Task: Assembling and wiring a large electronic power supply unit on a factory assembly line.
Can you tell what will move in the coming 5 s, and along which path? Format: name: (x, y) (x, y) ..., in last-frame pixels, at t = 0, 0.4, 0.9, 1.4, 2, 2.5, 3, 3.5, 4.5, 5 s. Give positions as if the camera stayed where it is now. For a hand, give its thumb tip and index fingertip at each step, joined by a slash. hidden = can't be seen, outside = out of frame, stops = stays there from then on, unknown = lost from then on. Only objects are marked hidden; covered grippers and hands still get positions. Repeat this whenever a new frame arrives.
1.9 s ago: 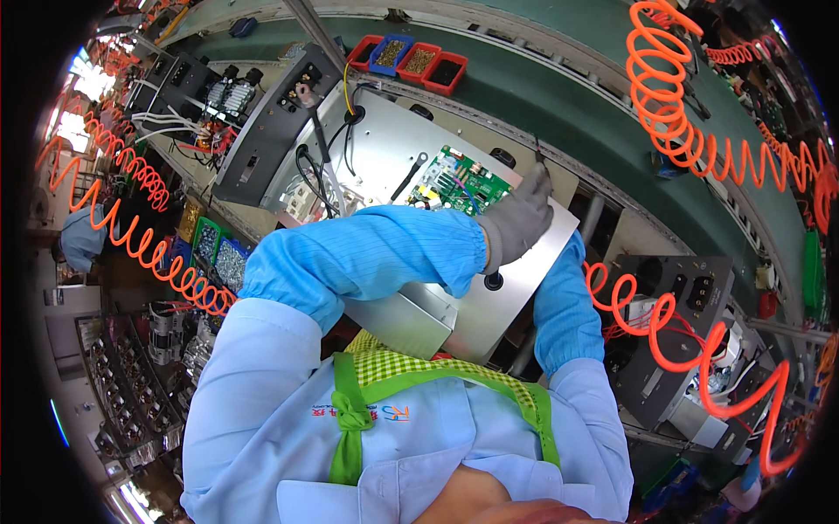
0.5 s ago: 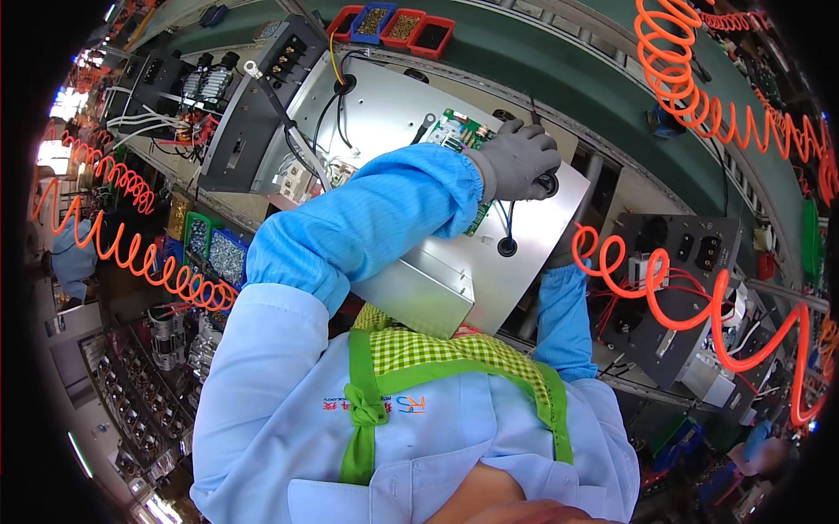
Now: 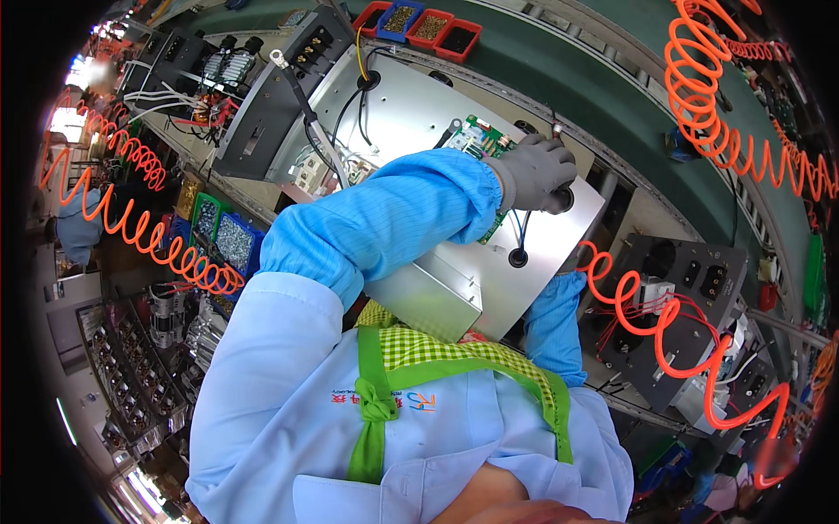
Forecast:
black cable with red connector: hidden (562, 201) (565, 201) (565, 201) (569, 203) (575, 212) (565, 201) (611, 222) (512, 233) (512, 233)
left hand: (552, 207)/(565, 179) (552, 208)/(567, 179) (554, 204)/(563, 184) (551, 206)/(556, 189) (546, 210)/(548, 193) (549, 213)/(553, 193) (555, 203)/(585, 161) (586, 217)/(591, 200) (566, 200)/(566, 191) (570, 190)/(586, 172)
right hand: (577, 238)/(563, 222) (579, 222)/(564, 203) (573, 221)/(558, 200) (567, 222)/(556, 203) (575, 221)/(559, 201) (584, 222)/(562, 203) (566, 206)/(595, 182) (605, 225)/(617, 215) (531, 274)/(553, 223) (558, 219)/(579, 204)

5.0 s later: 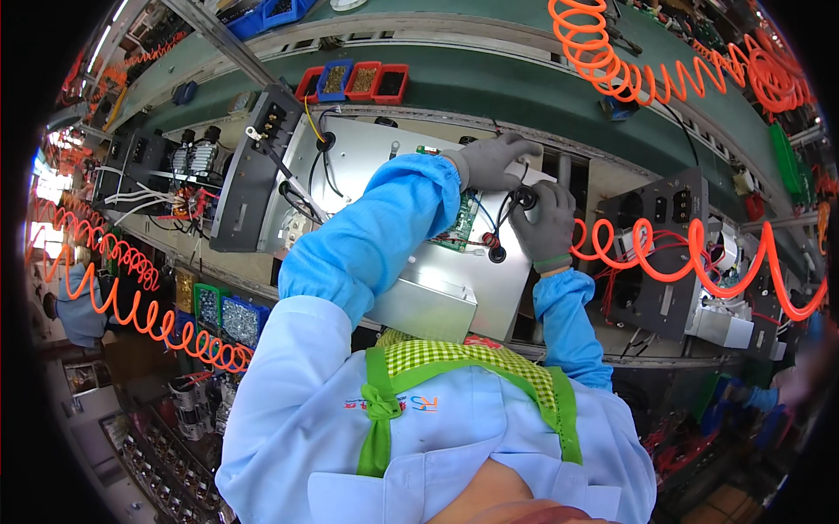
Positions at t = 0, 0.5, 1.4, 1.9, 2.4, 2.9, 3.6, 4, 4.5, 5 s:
large metal power supply unit: (391, 219) (391, 219) (391, 219) (391, 219) (391, 219) (391, 219) (389, 216) (392, 218) (394, 210) (404, 200)
left hand: (521, 179)/(531, 159) (505, 163)/(512, 153) (512, 187)/(511, 157) (530, 183)/(512, 164) (557, 170)/(549, 128) (235, 241)/(212, 241) (272, 229)/(272, 230) (269, 229)/(269, 232) (270, 229)/(268, 233) (276, 219)/(277, 218)
right hand: (520, 208)/(534, 188) (517, 202)/(530, 182) (517, 203)/(532, 162) (532, 197)/(535, 168) (531, 189)/(522, 169) (546, 206)/(566, 183) (571, 232)/(547, 221) (540, 145)/(527, 153) (535, 145)/(532, 153) (593, 181)/(602, 178)

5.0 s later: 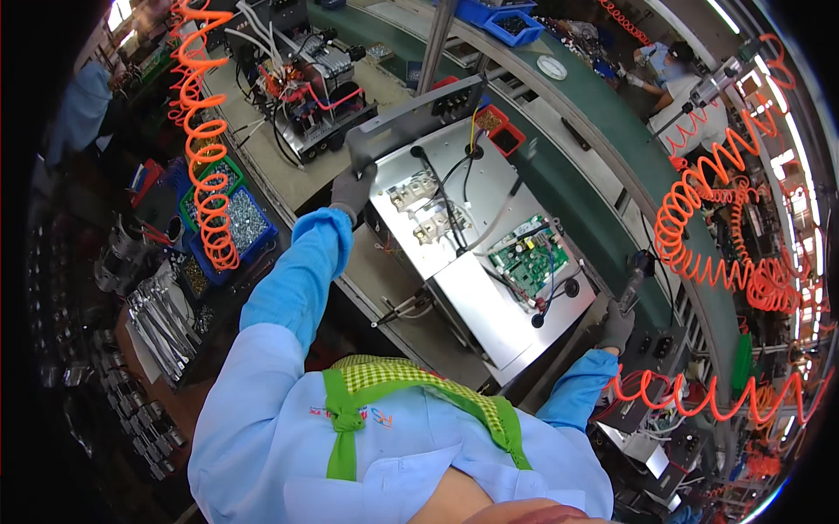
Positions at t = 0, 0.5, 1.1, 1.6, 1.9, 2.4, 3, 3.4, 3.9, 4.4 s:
pneumatic screwdriver with orange hose: (631, 291) (597, 356) (570, 304) (633, 296) (447, 233) (314, 227) (324, 268) (322, 275) (330, 271) (329, 266)
left hand: (374, 165)/(367, 166) (391, 163)/(385, 162) (384, 175)/(377, 173) (391, 190)/(378, 179) (374, 258)/(370, 211) (291, 263)/(291, 219) (202, 271)/(192, 265) (215, 279)/(204, 263) (208, 275)/(204, 271) (207, 275)/(206, 269)
right hand: (610, 306)/(615, 308) (587, 353)/(586, 346) (559, 328)/(557, 320) (592, 334)/(613, 305) (473, 296)/(483, 246) (291, 300)/(311, 246) (300, 270)/(322, 219) (298, 276)/(320, 228) (307, 275)/(329, 228) (305, 267)/(326, 220)

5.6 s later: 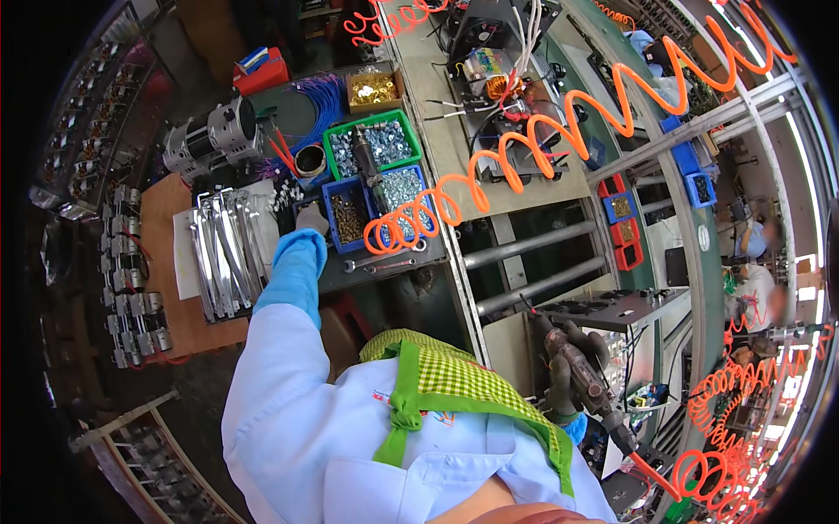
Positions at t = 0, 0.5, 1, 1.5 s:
pneumatic screwdriver with orange hose: (585, 376) (588, 379) (597, 397) (607, 407)
left hand: (320, 218)/(316, 212) (329, 215)/(330, 204) (313, 209)/(314, 205) (270, 206)/(280, 205)
right hand: (557, 363)/(594, 335) (558, 362)/(590, 339) (569, 372)/(605, 353) (583, 390)/(611, 362)

